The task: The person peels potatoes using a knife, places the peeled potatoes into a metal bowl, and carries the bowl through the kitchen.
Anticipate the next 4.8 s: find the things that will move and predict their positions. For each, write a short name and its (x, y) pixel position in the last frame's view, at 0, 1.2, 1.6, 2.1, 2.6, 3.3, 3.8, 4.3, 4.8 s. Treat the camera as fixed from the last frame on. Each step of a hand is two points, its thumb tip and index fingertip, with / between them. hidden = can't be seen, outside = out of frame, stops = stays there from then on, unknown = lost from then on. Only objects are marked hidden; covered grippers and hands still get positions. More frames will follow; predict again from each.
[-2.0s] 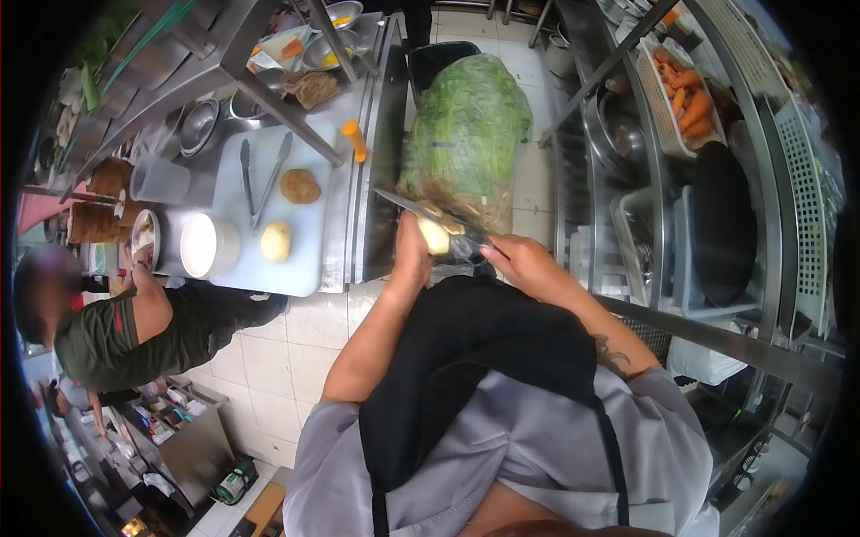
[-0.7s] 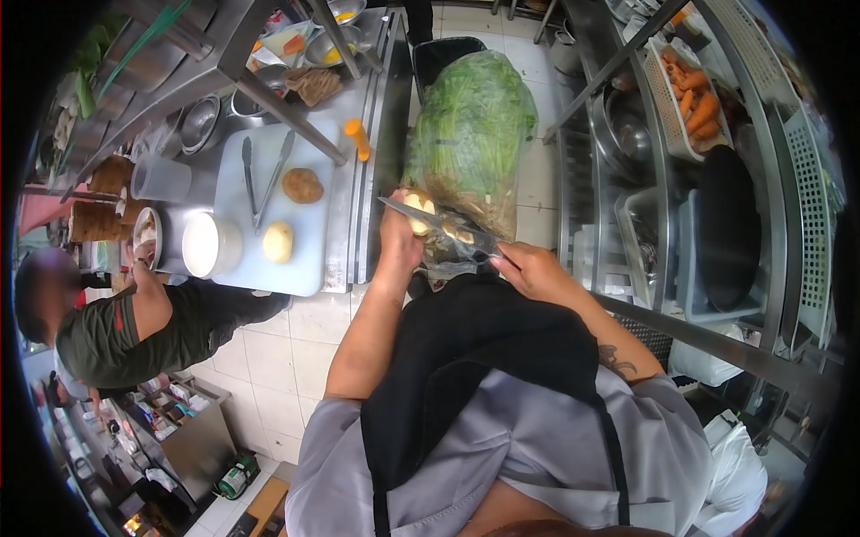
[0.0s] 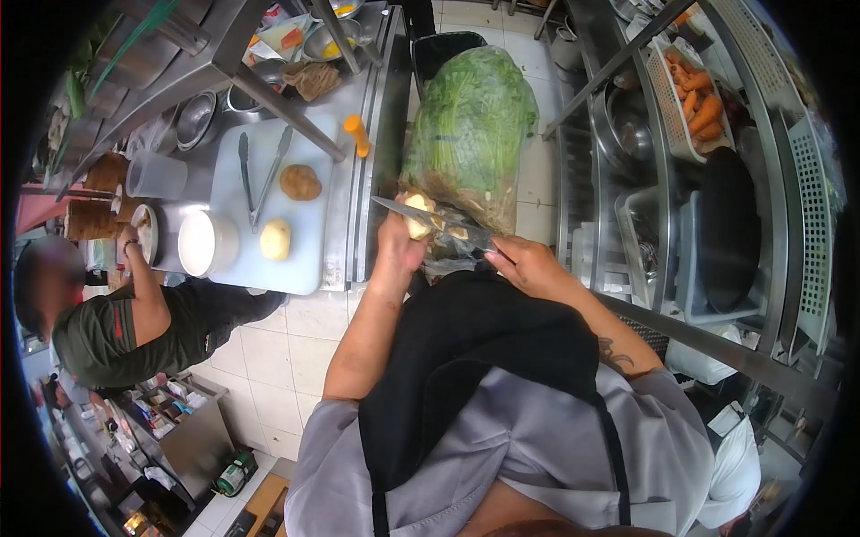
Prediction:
large kitchen knife: (441, 223) (442, 206) (438, 219) (442, 223) (441, 232) (434, 216) (441, 219) (465, 206) (450, 209)
peeled potato: (419, 216) (434, 236) (427, 232) (425, 237) (413, 221) (421, 226) (420, 225) (341, 216) (304, 208)
left hand: (398, 197)/(416, 194) (412, 216)/(431, 213) (405, 209)/(426, 207) (408, 210)/(430, 212) (431, 233)/(414, 208) (439, 232)/(421, 211) (434, 235)/(414, 211) (350, 225)/(330, 205) (282, 199)/(263, 183)
right hand: (492, 256)/(498, 249) (482, 238)/(491, 237) (491, 250)/(500, 247) (492, 255)/(501, 252) (491, 263)/(499, 256) (483, 251)/(491, 249) (489, 253)/(496, 251) (500, 237)/(506, 243) (491, 241)/(496, 243)

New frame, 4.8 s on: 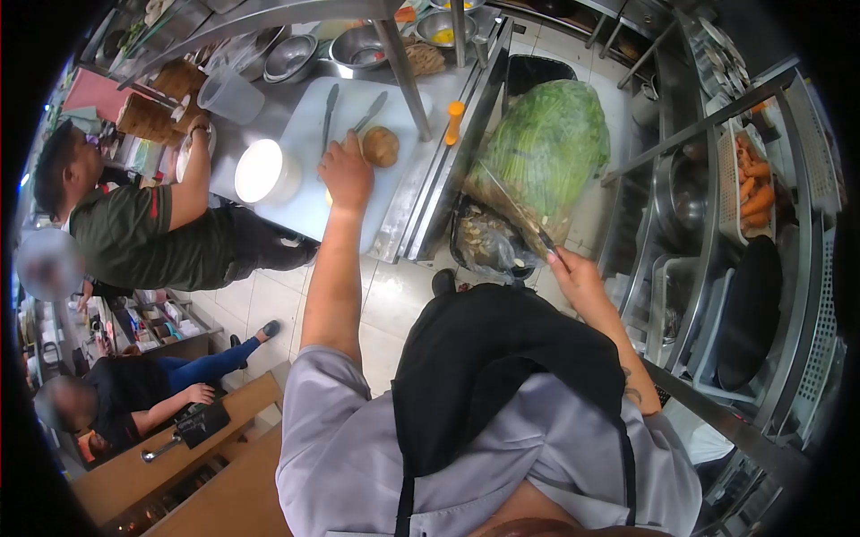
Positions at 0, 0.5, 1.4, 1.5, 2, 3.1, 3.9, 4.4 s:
large kitchen knife: (524, 217) (536, 222) (518, 232) (516, 229) (527, 232) (517, 234) (514, 219) (513, 232)
peeled potato: (380, 173) (350, 157) stops
brown-skinned potato: (380, 146) (407, 156) (461, 179) (464, 181) (465, 184) (481, 199) (489, 217) (483, 218)
left hand: (362, 157)/(348, 136) (397, 140)/(379, 134) (439, 160)/(456, 165) (443, 161)/(460, 165) (446, 165)/(479, 171) (460, 182)/(483, 184) (476, 195)/(498, 194) (467, 194)/(494, 196)
right hand: (553, 258)/(555, 262) (560, 264)/(562, 265) (555, 284)/(559, 268) (556, 284)/(561, 268) (560, 284)/(565, 269) (553, 282)/(557, 267) (545, 263)/(551, 264) (546, 273)/(552, 273)

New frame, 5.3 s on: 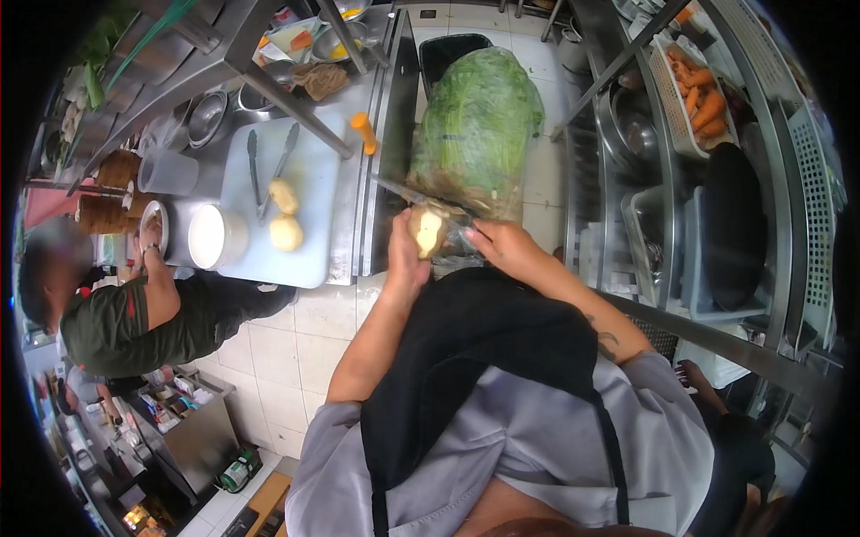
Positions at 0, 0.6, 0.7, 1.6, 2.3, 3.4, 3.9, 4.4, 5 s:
large kitchen knife: (433, 205) (436, 226) (437, 227) (437, 219) (437, 204) (438, 206) (439, 223) (438, 194) (436, 194)
brown-skinned potato: (429, 230) (403, 197) (404, 194) (415, 201) (431, 219) (407, 211) (406, 197) (436, 221) (431, 217)
left hand: (403, 211)/(430, 206) (378, 187)/(401, 182) (376, 187)/(398, 179) (389, 192)/(407, 183) (406, 196)/(418, 191) (387, 197)/(408, 189) (385, 191)/(405, 185) (419, 200)/(436, 198) (411, 195)/(432, 191)
right hand: (472, 236)/(480, 235) (488, 259)/(490, 243) (492, 262)/(493, 243) (486, 252)/(488, 240) (481, 239)/(490, 236) (481, 237)/(488, 235) (490, 255)/(495, 242) (476, 226)/(482, 226) (478, 230)/(481, 230)

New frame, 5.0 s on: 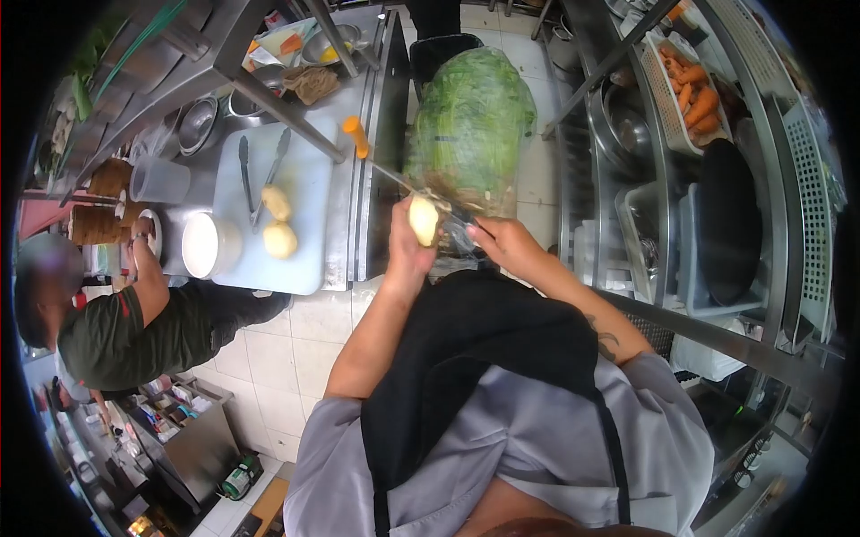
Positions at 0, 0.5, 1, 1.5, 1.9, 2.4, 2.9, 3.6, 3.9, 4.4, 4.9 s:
large kitchen knife: (430, 197) (434, 226) (436, 225) (434, 192) (431, 215) (434, 192) (435, 217) (435, 188) (430, 213) (439, 204) (438, 205)
brown-skinned potato: (426, 220) (405, 196) (413, 200) (436, 220) (416, 210) (424, 211) (417, 204) (432, 221) (415, 218) stops
left hand: (405, 198)/(426, 195) (381, 190)/(409, 184) (388, 194)/(412, 187) (416, 204)/(438, 204) (394, 199)/(415, 188) (400, 192)/(432, 191) (394, 194)/(420, 189) (409, 202)/(434, 199) (392, 203)/(416, 198) (414, 205)/(420, 202) (430, 215)/(417, 205)
right hand: (473, 233)/(476, 232) (486, 258)/(489, 244) (487, 257)/(492, 244) (478, 227)/(484, 224) (481, 248)/(490, 251) (474, 226)/(483, 232) (484, 250)/(490, 240) (476, 223)/(483, 229) (480, 247)/(487, 249) (484, 234)/(491, 240) (492, 242)/(497, 244)

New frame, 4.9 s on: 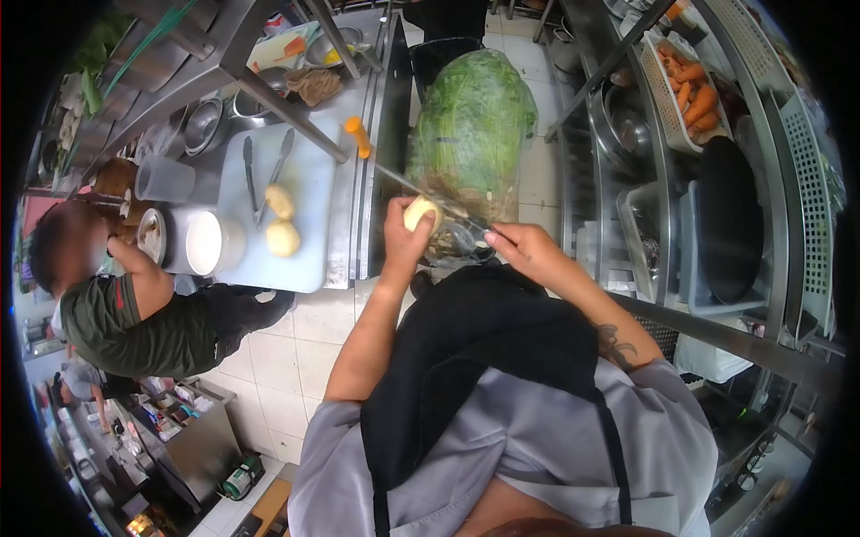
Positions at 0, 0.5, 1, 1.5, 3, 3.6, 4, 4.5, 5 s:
large kitchen knife: (438, 203) (441, 211) (445, 213) (452, 195) (428, 196) (439, 199) (447, 222) (439, 223) (432, 226)
brown-skinned potato: (422, 215) (416, 213) (424, 216) (407, 214) (426, 212) (427, 212) (399, 197) (403, 200) (406, 206)
left hand: (430, 213)/(417, 203) (431, 211)/(414, 200) (438, 222)/(411, 199) (389, 198)/(413, 193) (402, 193)/(422, 189) (398, 190)/(420, 186) (375, 184)/(400, 179) (385, 184)/(399, 179) (387, 193)/(405, 189)
right hand: (491, 238)/(496, 241) (495, 244)/(502, 246) (498, 246)/(504, 252) (492, 230)/(498, 246) (480, 234)/(480, 222) (489, 237)/(495, 226) (501, 255)/(512, 253) (494, 255)/(502, 249) (482, 255)/(490, 248)

